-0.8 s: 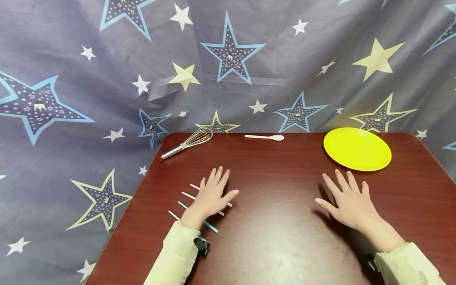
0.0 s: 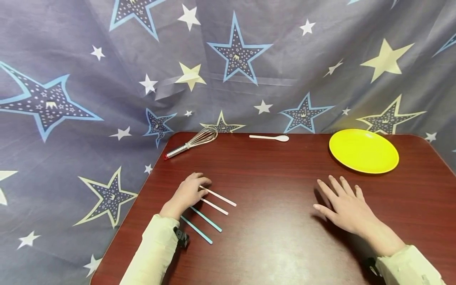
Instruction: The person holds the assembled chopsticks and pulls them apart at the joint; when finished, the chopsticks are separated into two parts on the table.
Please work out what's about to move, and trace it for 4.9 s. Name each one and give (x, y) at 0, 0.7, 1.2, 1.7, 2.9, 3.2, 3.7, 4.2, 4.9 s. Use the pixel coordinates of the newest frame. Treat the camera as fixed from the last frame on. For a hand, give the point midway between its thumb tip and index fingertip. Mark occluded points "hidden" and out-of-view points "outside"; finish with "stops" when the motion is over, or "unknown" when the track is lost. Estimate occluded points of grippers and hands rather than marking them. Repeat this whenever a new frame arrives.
pink chopstick tip half: (204, 188) (209, 191) (216, 194) (225, 196) (230, 198) (237, 198) (257, 200) (277, 203) (292, 211)
pink chopstick handle half: (225, 199) (227, 200) (235, 200) (243, 201) (246, 203) (254, 200) (275, 199) (297, 202) (301, 211)
left hand: (205, 187) (206, 192) (212, 194) (219, 195) (223, 197) (230, 198) (250, 200) (270, 202) (289, 211)
right hand: (310, 192) (304, 195) (301, 197) (279, 205) (248, 202) (258, 198) (278, 199) (298, 202) (296, 214)

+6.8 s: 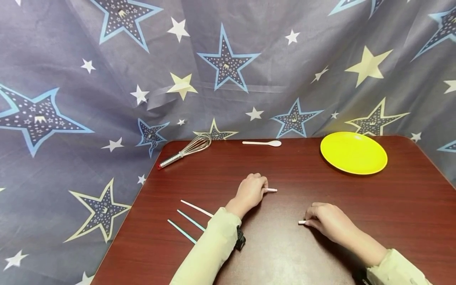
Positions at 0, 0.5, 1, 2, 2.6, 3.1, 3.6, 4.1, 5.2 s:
pink chopstick handle half: (304, 222) (305, 225) (304, 226) hidden (317, 227) stops
pink chopstick tip half: (190, 205) (190, 205) (190, 205) (190, 205) (190, 205) (190, 205) (193, 209) (202, 208) (254, 209)
pink chopstick handle half: (208, 214) (208, 214) (208, 214) (208, 214) (208, 214) (208, 214) (206, 218) (216, 216) (271, 213)
left hand: (261, 190) (261, 191) (259, 189) (246, 193) (223, 200) (197, 203) (189, 207) (200, 207) (248, 205)
right hand: (301, 223) (303, 225) (303, 226) (278, 218) (248, 218) (225, 221) (217, 221) (231, 215) (281, 211)

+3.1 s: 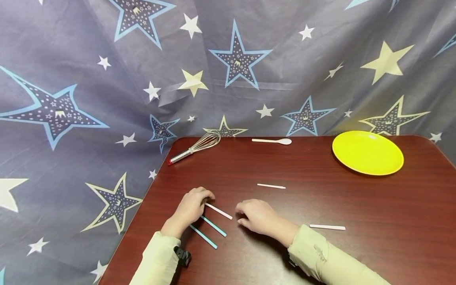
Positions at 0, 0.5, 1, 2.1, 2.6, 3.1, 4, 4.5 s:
pink chopstick tip half: (208, 205) (205, 205) (214, 204) (266, 206) (285, 211) (293, 212) stops
pink chopstick handle half: (222, 213) (218, 214) (229, 212) (285, 211) (297, 213) stops
left hand: (206, 199) (199, 203) (209, 204) (258, 203) (279, 209) (289, 212) (286, 218) (286, 215)
right hand: (234, 218) (226, 218) (240, 212) (291, 210) (296, 214) (293, 213) stops

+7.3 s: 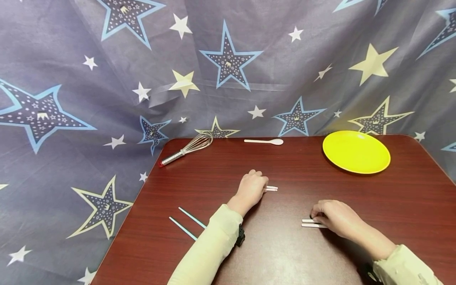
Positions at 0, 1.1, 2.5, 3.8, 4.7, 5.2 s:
blue chopstick tip half: (187, 214) (187, 214) (187, 214) (192, 219) (205, 220) (228, 219)
blue chopstick handle half: (202, 225) (202, 225) (202, 225) (208, 231) (221, 227) (242, 222)
left hand: (260, 189) (262, 187) (230, 204) (188, 218) (199, 219) (219, 218)
right hand: (309, 219) (309, 221) (277, 218) (221, 232) (230, 221) (246, 218)

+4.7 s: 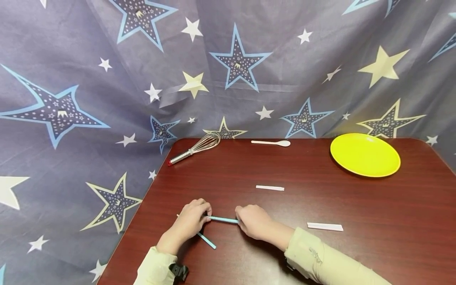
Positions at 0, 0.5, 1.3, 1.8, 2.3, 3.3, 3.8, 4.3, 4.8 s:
blue chopstick tip half: (213, 218) (235, 216) (276, 216) (286, 218) (289, 219) (282, 205) (275, 193) stops
blue chopstick handle half: (230, 221) (252, 215) (292, 214) (291, 216) (294, 216) (305, 206) (315, 204) (315, 214) (316, 216)
left hand: (206, 217) (226, 217) (270, 216) (282, 218) (284, 220) (274, 207) (267, 194) stops
right hand: (236, 220) (253, 217) (283, 218) (287, 221) (288, 220) (304, 214) (312, 209) (314, 217) (315, 218)

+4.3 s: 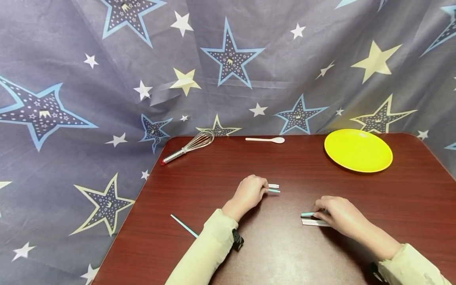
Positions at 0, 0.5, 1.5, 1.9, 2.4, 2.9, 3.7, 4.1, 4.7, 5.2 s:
blue chopstick handle half: (309, 215) (310, 216) (313, 217) (312, 217) (317, 219) stops
left hand: (262, 190) (261, 188) (261, 187) (261, 185) (256, 187) (248, 197) (211, 205) (187, 211) (178, 221) (180, 223)
right hand: (309, 214) (310, 215) (312, 216) (312, 216) (306, 214) (296, 212) (259, 223) (239, 234) (211, 244) (208, 238)

